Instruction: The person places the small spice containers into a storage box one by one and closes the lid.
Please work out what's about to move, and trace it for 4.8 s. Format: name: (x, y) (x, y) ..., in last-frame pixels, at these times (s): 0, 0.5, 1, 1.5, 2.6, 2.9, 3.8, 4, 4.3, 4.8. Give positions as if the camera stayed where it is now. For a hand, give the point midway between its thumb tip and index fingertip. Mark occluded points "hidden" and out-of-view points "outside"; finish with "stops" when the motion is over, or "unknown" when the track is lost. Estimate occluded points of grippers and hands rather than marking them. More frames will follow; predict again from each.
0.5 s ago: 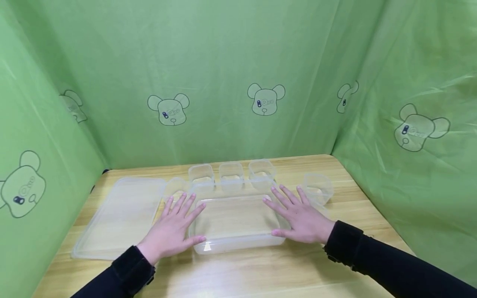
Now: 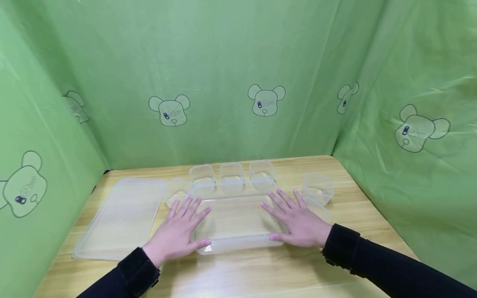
right hand: (277, 218) (274, 223) (272, 226) (270, 227) (273, 229) (274, 230) (276, 232) (277, 232) (278, 228) (290, 212)

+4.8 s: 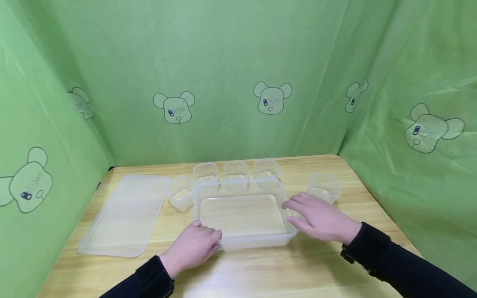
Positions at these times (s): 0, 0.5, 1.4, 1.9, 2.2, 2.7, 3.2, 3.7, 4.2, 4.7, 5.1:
small clear plastic spice container: (317, 216) (317, 216) (317, 216) (315, 218) (314, 217) (314, 216) (315, 213) (316, 202) (310, 186) (294, 179) (282, 180)
right hand: (295, 212) (311, 207) (313, 217) (314, 219) (315, 221) (317, 220) (319, 218) (323, 207) (317, 194) (301, 188) (289, 188)

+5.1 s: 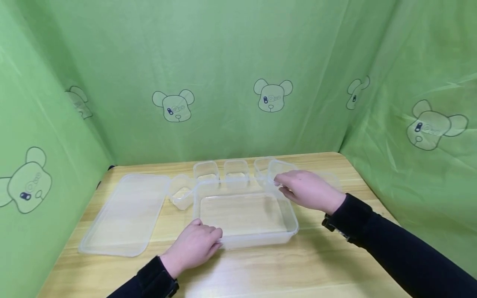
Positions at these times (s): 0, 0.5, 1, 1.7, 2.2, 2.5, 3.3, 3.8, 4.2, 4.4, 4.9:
small clear plastic spice container: (282, 179) (271, 185) (268, 193) stops
right hand: (290, 187) (283, 193) (279, 202) (280, 208) (280, 208) (280, 206) (281, 204) (283, 202) (281, 204) (280, 205) (282, 199)

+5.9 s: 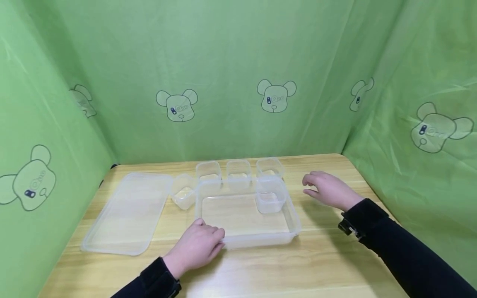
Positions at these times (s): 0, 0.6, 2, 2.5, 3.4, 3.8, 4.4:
small clear plastic spice container: (328, 188) (328, 188) (326, 190) (328, 186) (317, 182) (309, 184) (301, 191)
right hand: (314, 189) (327, 190) (333, 195) (335, 189) (323, 189) (316, 192) (307, 200)

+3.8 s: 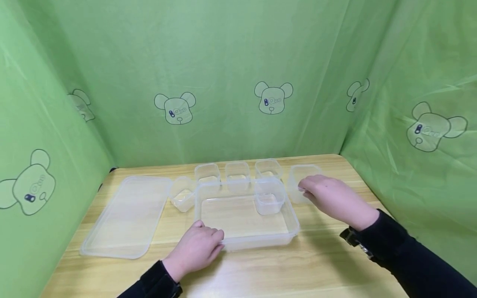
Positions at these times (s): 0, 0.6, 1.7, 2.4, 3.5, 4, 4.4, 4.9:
small clear plastic spice container: (306, 184) (298, 190) (279, 210) (276, 214) (278, 220) (278, 221) stops
right hand: (314, 192) (304, 200) (287, 219) (286, 225) (287, 229) (287, 231) stops

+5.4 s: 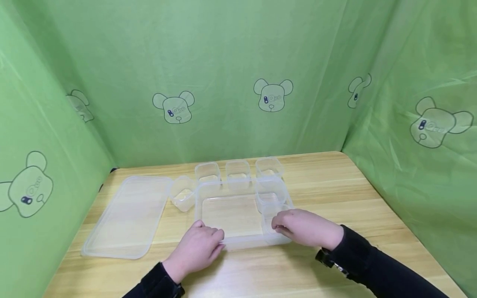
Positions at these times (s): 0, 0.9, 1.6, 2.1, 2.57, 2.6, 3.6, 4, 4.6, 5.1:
right hand: (287, 229) (288, 208) (294, 181) (287, 172) (284, 169) (284, 169) (281, 175) (283, 176) (283, 171) (286, 167)

